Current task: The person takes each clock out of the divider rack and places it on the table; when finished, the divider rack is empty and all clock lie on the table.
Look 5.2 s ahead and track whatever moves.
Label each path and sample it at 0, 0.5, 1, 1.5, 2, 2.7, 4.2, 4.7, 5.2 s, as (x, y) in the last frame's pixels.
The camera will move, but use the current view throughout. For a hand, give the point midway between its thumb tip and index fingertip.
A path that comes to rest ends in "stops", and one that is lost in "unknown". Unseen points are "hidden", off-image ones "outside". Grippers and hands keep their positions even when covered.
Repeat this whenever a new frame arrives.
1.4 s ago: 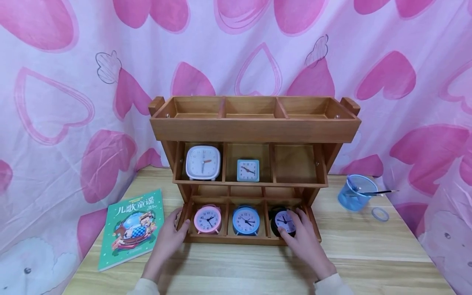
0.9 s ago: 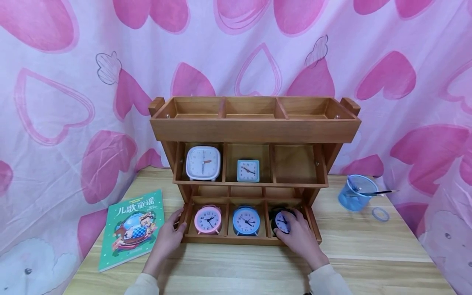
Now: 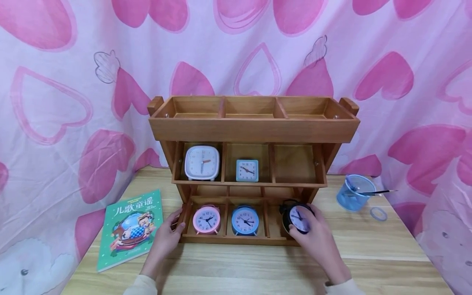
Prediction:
black round alarm clock: (298, 218) (340, 221) (334, 226) stops
blue round alarm clock: (245, 220) (245, 220) (245, 220) (245, 220) (245, 220) (245, 219) (346, 224) (375, 230) (371, 232)
right hand: (296, 219) (339, 221) (334, 226) (329, 221) (266, 223) (237, 223) (343, 223) (373, 227) (368, 228)

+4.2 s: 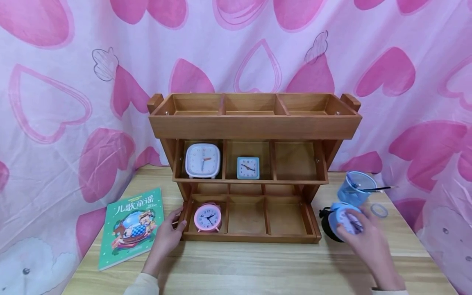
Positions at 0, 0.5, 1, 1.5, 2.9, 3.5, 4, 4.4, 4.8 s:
blue round alarm clock: (347, 221) (376, 227) (372, 228) (371, 226) (376, 230) stops
pink round alarm clock: (208, 217) (208, 217) (208, 217) (208, 217) (206, 216) (206, 216) (206, 215) (203, 211) (228, 207)
right hand: (345, 220) (374, 224) (369, 225) (359, 213) (198, 220) (197, 223) (197, 224) (195, 217) (217, 213)

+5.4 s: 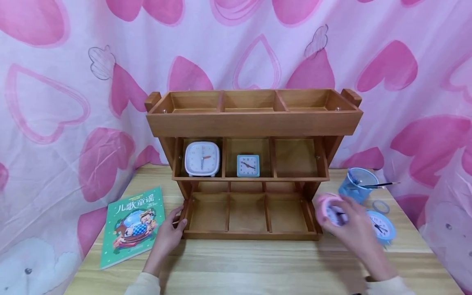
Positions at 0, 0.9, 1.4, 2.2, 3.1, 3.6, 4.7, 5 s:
pink round alarm clock: (333, 211) (411, 234) stops
small teal square clock: (248, 166) (248, 166) (248, 166) (248, 166) (248, 165) (251, 163) (353, 255) (351, 257)
right hand: (328, 213) (407, 233) (390, 207) (257, 160) (251, 160) (254, 157) (356, 245) (355, 248)

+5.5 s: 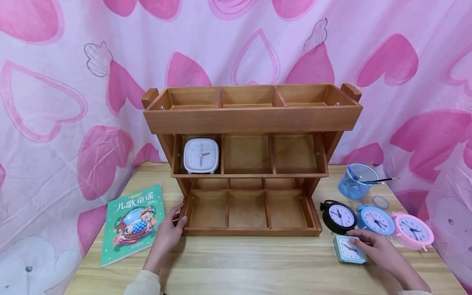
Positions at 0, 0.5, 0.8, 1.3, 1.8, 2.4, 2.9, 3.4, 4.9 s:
right hand: (351, 240) (355, 234) (323, 209) (228, 150) (207, 144) (204, 145) (200, 142) (204, 139) unknown

